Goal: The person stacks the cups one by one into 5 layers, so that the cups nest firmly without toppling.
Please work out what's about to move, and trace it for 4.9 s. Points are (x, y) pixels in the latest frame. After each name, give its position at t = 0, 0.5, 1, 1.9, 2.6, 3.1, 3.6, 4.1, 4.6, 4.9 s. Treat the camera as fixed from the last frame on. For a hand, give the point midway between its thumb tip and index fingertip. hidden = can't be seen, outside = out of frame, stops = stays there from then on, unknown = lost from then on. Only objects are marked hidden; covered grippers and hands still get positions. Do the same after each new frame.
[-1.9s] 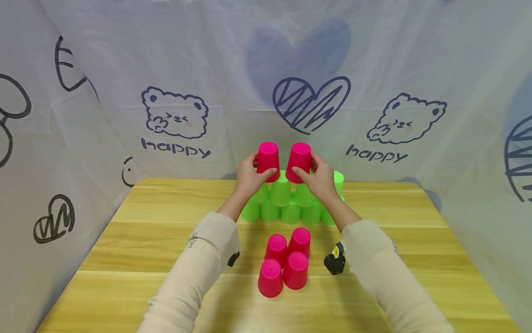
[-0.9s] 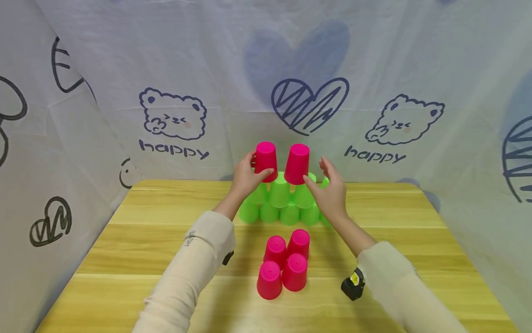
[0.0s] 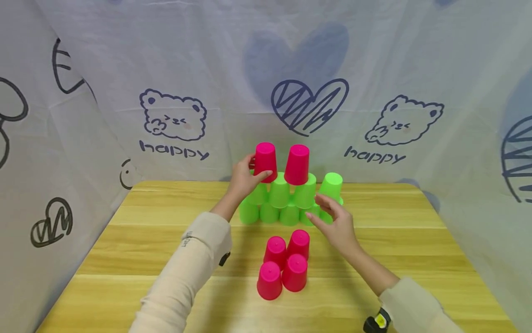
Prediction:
pink plastic cup: (295, 273) (295, 273) (295, 273) (295, 273) (295, 273) (295, 273) (295, 272) (304, 267) (319, 254) (326, 242)
left hand: (262, 163) (257, 165) (249, 173) (238, 202) (246, 227) (252, 247) (258, 257) (263, 266) (267, 268) (267, 269)
right hand: (307, 203) (303, 225) (304, 240) (297, 257) (294, 261) (293, 264) (294, 264) (301, 257) (316, 245) (324, 235)

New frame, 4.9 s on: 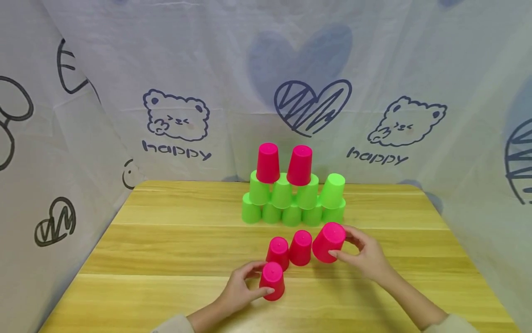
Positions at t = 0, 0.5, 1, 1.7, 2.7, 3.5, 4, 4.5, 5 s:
pink plastic cup: (329, 242) (335, 225) (335, 208) (336, 195) (332, 175) (329, 167) stops
pink plastic cup: (272, 281) (272, 281) (272, 281) (263, 271) (244, 241) (241, 226) (241, 213) (247, 201) (250, 185)
left hand: (269, 270) (270, 272) (272, 274) (261, 264) (244, 237) (240, 224) (240, 212) (245, 200) (248, 186)
right hand: (327, 236) (334, 220) (334, 205) (334, 192) (328, 172) (325, 163) (328, 163) (335, 170) (329, 189)

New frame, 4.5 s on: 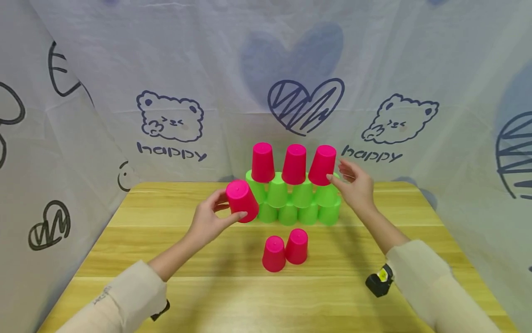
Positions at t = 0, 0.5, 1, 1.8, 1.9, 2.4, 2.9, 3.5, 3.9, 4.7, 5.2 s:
pink plastic cup: (242, 201) (245, 185) (249, 173) (256, 161) (258, 159) (268, 146) (272, 138) (275, 135) (279, 133) stops
left hand: (240, 200) (243, 186) (247, 174) (255, 162) (256, 160) (264, 148) (269, 138) (271, 135) (275, 134) (276, 133) (268, 128)
right hand: (329, 168) (324, 188) (316, 206) (305, 228) (304, 230) (300, 238) (296, 240) (295, 241) (295, 242) (297, 240) (299, 236)

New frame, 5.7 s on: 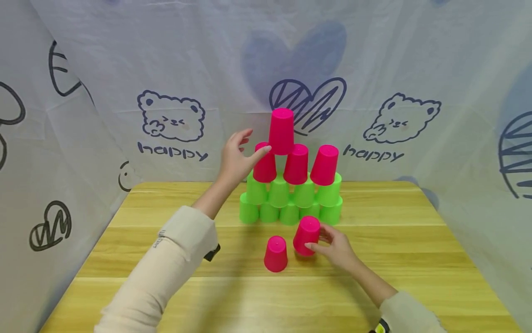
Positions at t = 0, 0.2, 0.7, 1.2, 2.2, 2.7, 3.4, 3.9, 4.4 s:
pink plastic cup: (307, 236) (308, 233) (311, 227) (314, 220) (318, 206) (320, 199) (321, 185) (323, 171) (323, 160)
left hand: (260, 140) (256, 147) (253, 168) (257, 195) (269, 235) (273, 243) (275, 246) stops
right hand: (305, 231) (305, 229) (309, 222) (312, 216) (314, 204) (316, 198) (318, 184) (319, 172) (319, 157)

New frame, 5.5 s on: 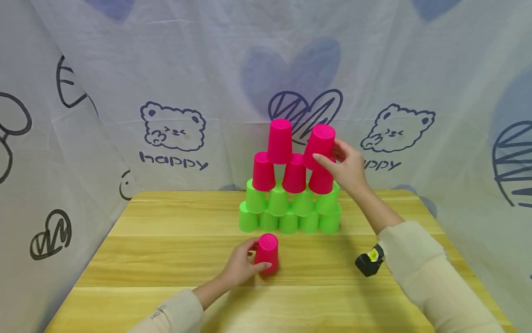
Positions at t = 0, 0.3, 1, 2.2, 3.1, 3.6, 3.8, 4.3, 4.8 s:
pink plastic cup: (267, 254) (268, 249) (271, 239) (272, 191) (279, 163) (282, 138) (283, 128) (287, 108) (296, 104)
left hand: (267, 246) (268, 242) (269, 235) (270, 192) (277, 165) (280, 143) (281, 132) (285, 112) (292, 107)

